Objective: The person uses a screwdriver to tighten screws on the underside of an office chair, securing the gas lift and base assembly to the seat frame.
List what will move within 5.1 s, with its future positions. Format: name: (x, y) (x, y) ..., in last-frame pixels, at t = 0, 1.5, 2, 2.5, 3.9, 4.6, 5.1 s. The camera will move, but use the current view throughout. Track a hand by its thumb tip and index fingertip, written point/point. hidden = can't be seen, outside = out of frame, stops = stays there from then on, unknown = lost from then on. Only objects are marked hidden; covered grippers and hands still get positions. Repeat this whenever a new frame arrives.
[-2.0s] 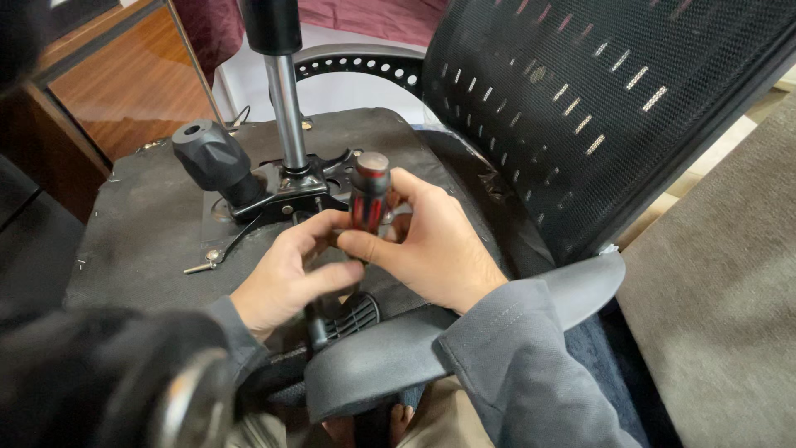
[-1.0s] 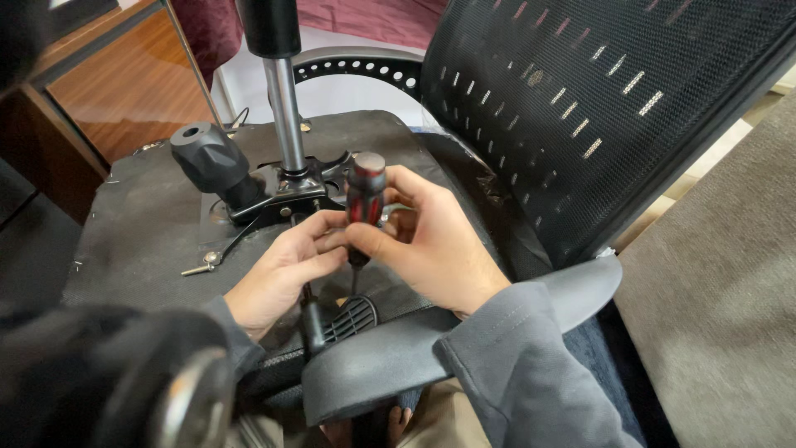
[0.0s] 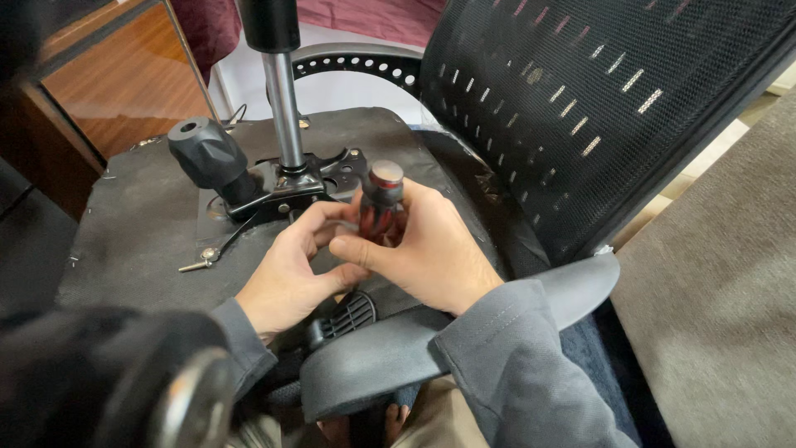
left hand: (362, 273)/(361, 221) (363, 278)/(368, 236) (357, 266)/(370, 234) (348, 250)/(363, 220) (355, 258)/(364, 217) (359, 258)/(372, 243) (344, 254)/(361, 217)
right hand: (340, 248)/(356, 219) (341, 246)/(361, 220) (342, 234)/(354, 199) (348, 226)/(347, 195) (346, 226)/(346, 186) (346, 240)/(346, 198) (343, 242)/(335, 195)

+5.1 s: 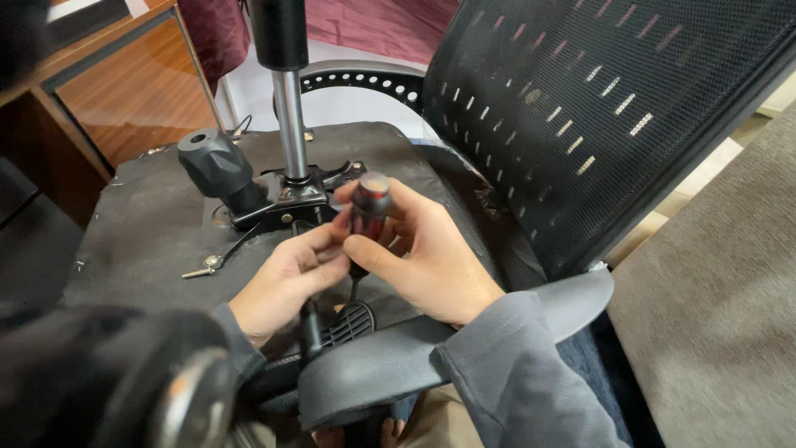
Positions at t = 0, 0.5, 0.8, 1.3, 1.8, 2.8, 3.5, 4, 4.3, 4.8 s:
red and black screwdriver: (366, 229) (365, 230) (364, 229) (364, 223) (386, 221) (382, 219) (376, 223) (371, 214) (376, 215) (367, 213)
left hand: (346, 263)/(362, 227) (345, 257)/(367, 243) (351, 263)/(369, 245) (355, 261)/(373, 244) (369, 266)/(373, 222) (360, 262)/(373, 210) (364, 271)/(365, 218) (360, 257)/(377, 234) (362, 267)/(362, 219) (351, 259)/(369, 215)
right hand: (345, 250)/(339, 206) (345, 242)/(347, 205) (357, 253)/(352, 200) (354, 244)/(350, 198) (354, 233)/(369, 195) (356, 235)/(356, 196) (350, 235)/(360, 197) (364, 233)/(364, 187) (351, 231)/(365, 191) (358, 230)/(354, 188)

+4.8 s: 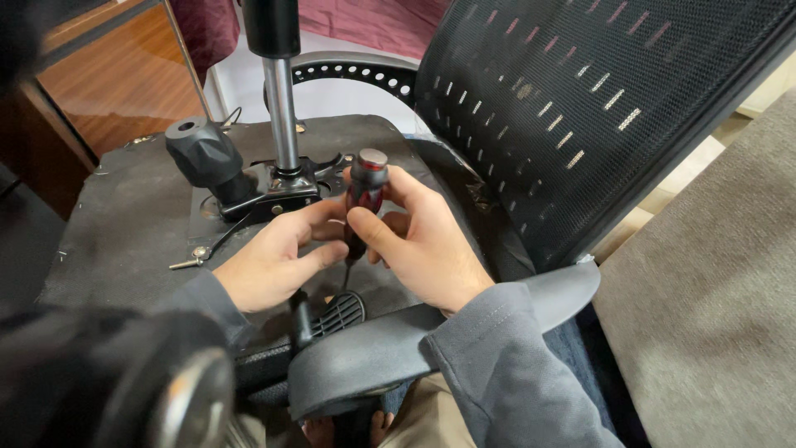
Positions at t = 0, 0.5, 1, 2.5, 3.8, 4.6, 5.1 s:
left hand: (345, 251)/(364, 207) (344, 251)/(359, 233) (354, 261)/(370, 218) (352, 246)/(367, 208) (353, 244)/(372, 232) stops
right hand: (352, 221)/(349, 180) (356, 218)/(357, 171) (353, 225)/(354, 189) (358, 219)/(357, 178) (360, 220)/(358, 182) (354, 223)/(357, 191) (346, 227)/(358, 197)

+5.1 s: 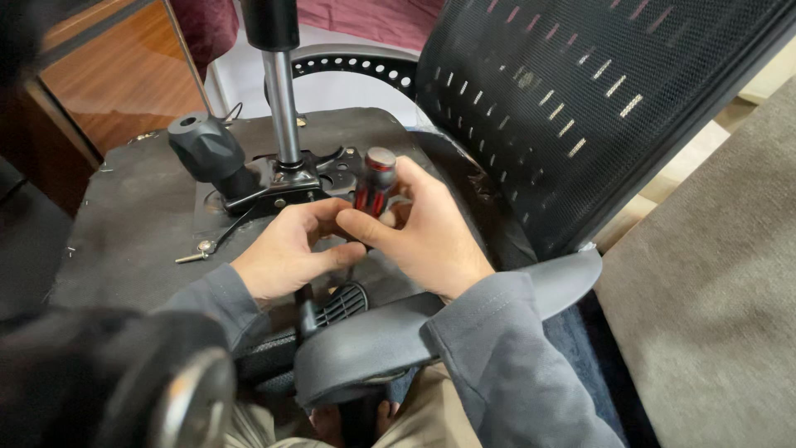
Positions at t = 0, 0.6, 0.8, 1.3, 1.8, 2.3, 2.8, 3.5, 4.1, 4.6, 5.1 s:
red and black screwdriver: (369, 204) (376, 201) (378, 210) (368, 203) (369, 207) (369, 204) (377, 212) (365, 203) (379, 194) (391, 189) (385, 191)
left hand: (356, 255)/(371, 222) (355, 239)/(372, 219) (358, 254)/(370, 233) (354, 242)/(371, 230) (348, 231)/(370, 226) (348, 244)/(367, 224) (363, 258)/(377, 226) (341, 245)/(362, 224) (347, 240)/(364, 212) (330, 276)/(347, 281) (326, 285)/(342, 290)
right hand: (346, 220)/(358, 190) (352, 216)/(355, 189) (344, 227)/(355, 205) (348, 236)/(350, 189) (351, 218)/(350, 185) (350, 216)/(358, 183) (341, 224)/(359, 196) (352, 220)/(366, 198) (367, 196)/(383, 156) (371, 191)/(392, 160) (366, 194)/(380, 172)

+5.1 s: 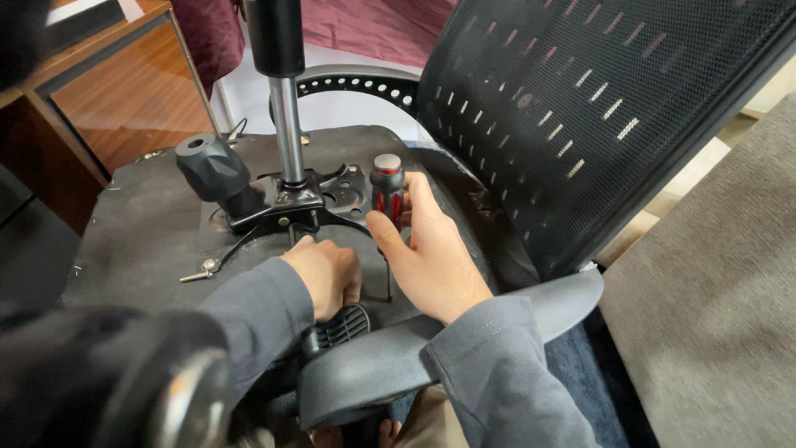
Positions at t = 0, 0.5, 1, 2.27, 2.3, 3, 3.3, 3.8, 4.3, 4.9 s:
red and black screwdriver: (387, 212) (382, 210) (386, 209) (392, 245) (396, 245) (457, 220) (463, 209) (454, 268) (450, 273) (499, 227)
black mesh office chair: (351, 185) (351, 185) (351, 185) (348, 192) (349, 193) (353, 202) (339, 198) (366, 191) (375, 195) (370, 190)
left hand: (328, 302)/(345, 308) (345, 296)/(348, 302) (343, 272)/(341, 252) (313, 365)/(313, 332) (316, 364)/(316, 332) (397, 345)/(390, 321) (402, 343)/(398, 323) (278, 285)/(284, 274) (278, 290)/(254, 236) (302, 290)/(262, 243)
right hand: (369, 215)/(382, 192) (367, 220)/(377, 194) (369, 219)/(379, 195) (380, 257)/(401, 227) (383, 257)/(403, 231) (446, 231)/(467, 208) (450, 220)/(472, 200) (426, 270)/(464, 239) (423, 268)/(454, 238) (479, 229)/(506, 202)

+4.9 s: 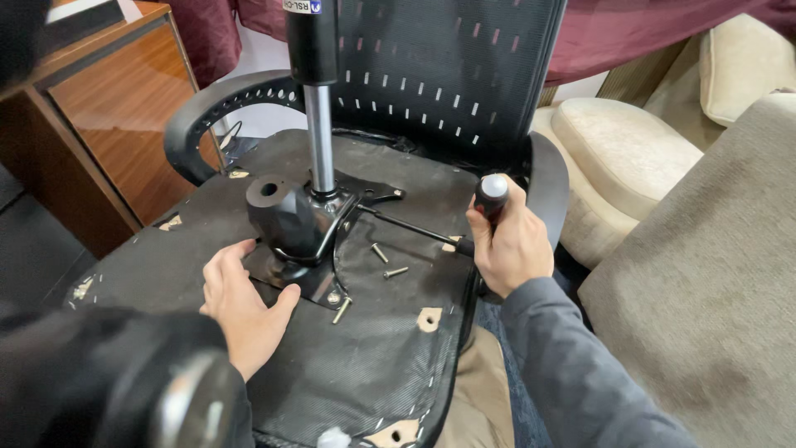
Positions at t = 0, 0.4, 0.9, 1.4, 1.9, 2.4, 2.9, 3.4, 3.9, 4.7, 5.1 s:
red and black screwdriver: (489, 208) (512, 199) (448, 274) (454, 279) (460, 287) (442, 266) (401, 241) (377, 219) (364, 220) (363, 227) (373, 231)
silver bolt: (341, 310) (341, 310) (341, 310) (382, 311) (387, 314) (398, 294) hidden hidden hidden hidden hidden
left hand: (293, 286)/(248, 241) (301, 276)/(265, 225) (320, 281)/(271, 252) (377, 308)/(378, 296) (389, 330)/(389, 302) (327, 307)/(326, 288) (323, 307)/(327, 292) (320, 289)/(336, 264) (346, 267)/(353, 238) (356, 268)/(361, 240) (361, 269)/(350, 243)
right hand: (470, 211)/(494, 184) (489, 194)/(516, 173) (455, 257)/(460, 244) (455, 264)/(465, 250) (473, 261)/(477, 264) (453, 244)/(470, 239) (393, 229)/(418, 220) (364, 216)/(383, 198) (353, 233)/(358, 198) (339, 243)/(355, 212) (348, 237)/(367, 215)

